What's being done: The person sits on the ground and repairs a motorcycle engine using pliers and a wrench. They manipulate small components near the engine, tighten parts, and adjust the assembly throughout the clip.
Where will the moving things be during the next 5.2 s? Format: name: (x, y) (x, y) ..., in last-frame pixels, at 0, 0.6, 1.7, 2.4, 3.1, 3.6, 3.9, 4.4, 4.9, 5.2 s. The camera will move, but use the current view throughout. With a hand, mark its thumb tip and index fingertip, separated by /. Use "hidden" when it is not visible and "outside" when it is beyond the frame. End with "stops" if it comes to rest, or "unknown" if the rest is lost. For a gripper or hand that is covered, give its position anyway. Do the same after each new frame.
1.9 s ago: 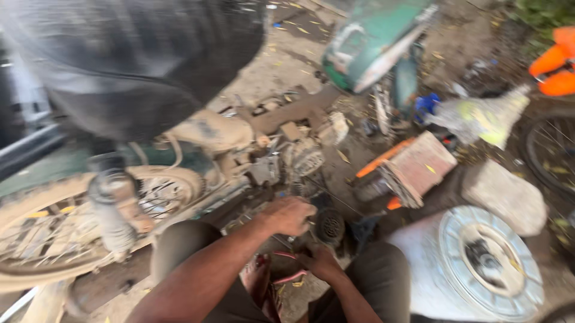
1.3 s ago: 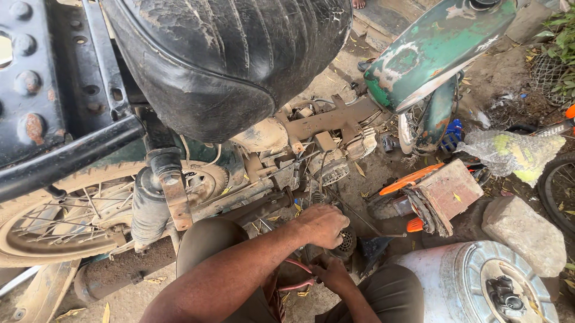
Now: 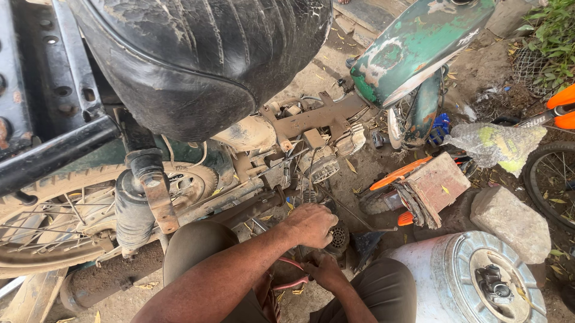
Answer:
small black component with brass tip: (330, 231) (328, 233) (327, 233) (320, 236) (322, 235) (321, 234) (321, 233) (322, 235) (322, 234) (315, 235)
left hand: (324, 236)/(323, 228) (321, 236)/(321, 230) (321, 239)/(320, 231) (316, 241)/(315, 232) (318, 240)/(318, 229) (316, 240)/(316, 230) (315, 239)/(315, 231) (318, 240)/(318, 231) (313, 240)/(312, 233) (311, 240)/(310, 232)
right hand: (302, 265)/(304, 264) (302, 265)/(304, 264) (300, 266)/(302, 266) (299, 266)/(301, 266) (298, 266)/(299, 264) (298, 266)/(301, 262) (298, 266)/(305, 260) (295, 272)/(301, 258) (304, 253)/(314, 238) (292, 280)/(295, 265)

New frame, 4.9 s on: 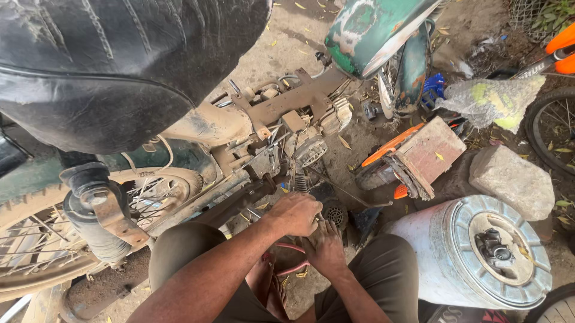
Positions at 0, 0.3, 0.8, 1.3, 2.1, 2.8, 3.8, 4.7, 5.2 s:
small black component with brass tip: (319, 216) (312, 218) (312, 219) (312, 218) (316, 217) (315, 218) hidden hidden (292, 217)
left hand: (310, 223)/(308, 217) (308, 224)/(306, 215) (307, 224)/(309, 214) (305, 223)/(305, 214) (308, 220)/(306, 216) (308, 222)/(308, 214) (314, 212)/(316, 207) (275, 215)/(276, 204) (289, 225)/(296, 208)
right hand: (303, 237)/(311, 221) (295, 264)/(297, 249) (339, 213)/(332, 211) (299, 248)/(303, 242) (297, 253)/(299, 244) (297, 247)/(304, 236) (307, 245)/(306, 238) outside (318, 228)/(334, 227)

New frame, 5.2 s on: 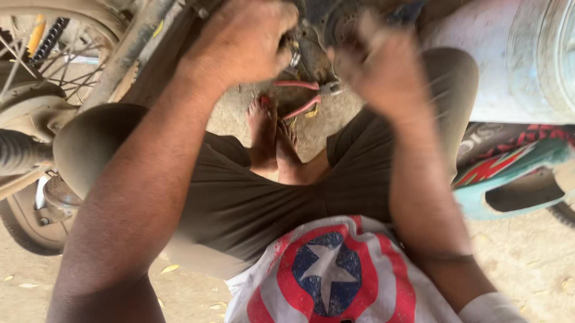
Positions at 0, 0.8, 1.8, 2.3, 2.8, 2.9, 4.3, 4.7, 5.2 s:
small black component with brass tip: (287, 41) (313, 16) (325, 19) (328, 18) (319, 16) (318, 16) (296, 15) (297, 14) (316, 14)
left hand: (286, 55)/(291, 25) (320, 30)/outside (327, 25)/(321, 4) (322, 30)/(319, 14) (312, 33)/(310, 2) (313, 35)/(314, 3) (294, 25)/(289, 6) (302, 23)/(297, 6) (304, 25)/outside
right hand: (328, 53)/(353, 45) outside/(328, 18) outside/(324, 17) outside/(334, 30) (338, 3)/(334, 33) (335, 5)/(330, 31) (312, 25)/(316, 14) (317, 23)/(320, 13) (344, 11)/(339, 13)

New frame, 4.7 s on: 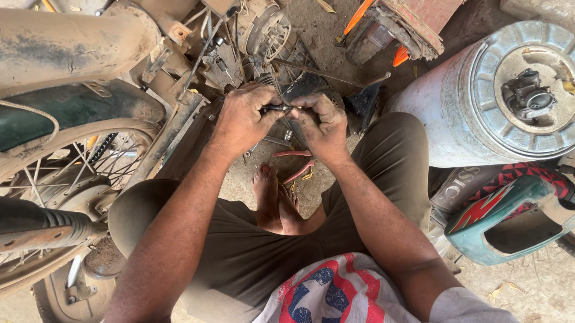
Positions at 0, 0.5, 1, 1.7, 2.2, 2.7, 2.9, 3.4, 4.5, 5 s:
small black component with brass tip: (279, 108) (294, 105) (299, 103) (300, 112) (297, 112) (296, 114) (298, 110) (287, 107) (289, 115) (312, 104)
left hand: (283, 113)/(277, 103) (286, 113)/(281, 97) (295, 113)/(290, 93) (297, 120)/(298, 104) (293, 120)/(293, 112) (296, 117)/(292, 106) (297, 115)/(296, 102) (289, 111)/(285, 103) (288, 119)/(283, 110) (312, 111)/(309, 90)
right hand: (295, 111)/(296, 105) (313, 101)/(311, 102) (314, 97)/(311, 110) (309, 103)/(303, 117) (304, 105)/(300, 121) (303, 104)/(302, 116) (306, 103)/(303, 113) (322, 103)/(311, 118) (307, 107)/(302, 111) (318, 94)/(317, 105)

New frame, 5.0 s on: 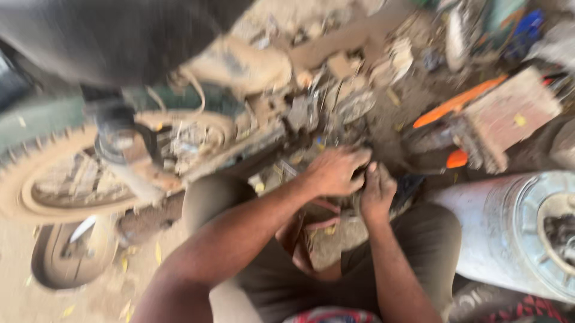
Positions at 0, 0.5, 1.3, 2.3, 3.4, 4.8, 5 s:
small black component with brass tip: (363, 170) (371, 164) (359, 165) (358, 170) hidden hidden (363, 136)
left hand: (362, 175)/(364, 157) (369, 172)/(374, 147) (355, 169)/(357, 158) (353, 176)/(357, 161) (353, 180)/(358, 160) (365, 148)/(351, 152) (364, 139)/(359, 134)
right hand: (373, 163)/(367, 172) (381, 159)/(368, 168) (370, 157)/(359, 163) (365, 162)/(356, 164) (368, 159)/(359, 158) (329, 194)/(335, 200) (321, 211)/(332, 212)

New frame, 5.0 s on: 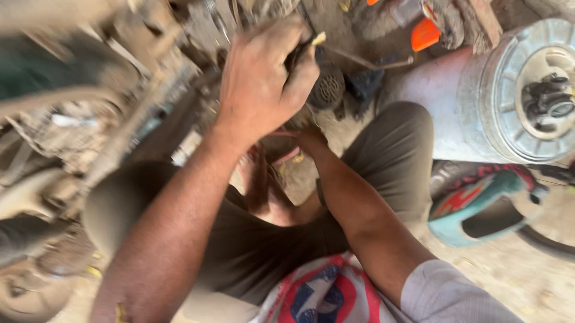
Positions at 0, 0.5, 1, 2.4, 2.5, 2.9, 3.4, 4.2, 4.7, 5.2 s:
red-handled pliers: (287, 145) (287, 140) (309, 126) (329, 109) (331, 109) (331, 110) (327, 112) (321, 113) (317, 115) (317, 116)
small black component with brass tip: (305, 48) (288, 45) (302, 45) (305, 94) (310, 97) (310, 102) (306, 101) (302, 101) stops
left hand: (308, 53)/(300, 47) (287, 52)/(294, 51) (300, 59)/(305, 45) (317, 105)/(304, 88) (317, 111)/(302, 97) (302, 107)/(320, 68) (291, 106)/(314, 75) (297, 105)/(300, 89) stops
right hand: (284, 137)/(295, 133) (286, 137)/(287, 145) (305, 113)/(298, 114) (314, 109)/(308, 113) (314, 110)/(308, 115) (314, 109)/(310, 114) (312, 110)/(308, 116) (308, 111)/(303, 109) (305, 113)/(300, 115) (305, 112)/(301, 116)

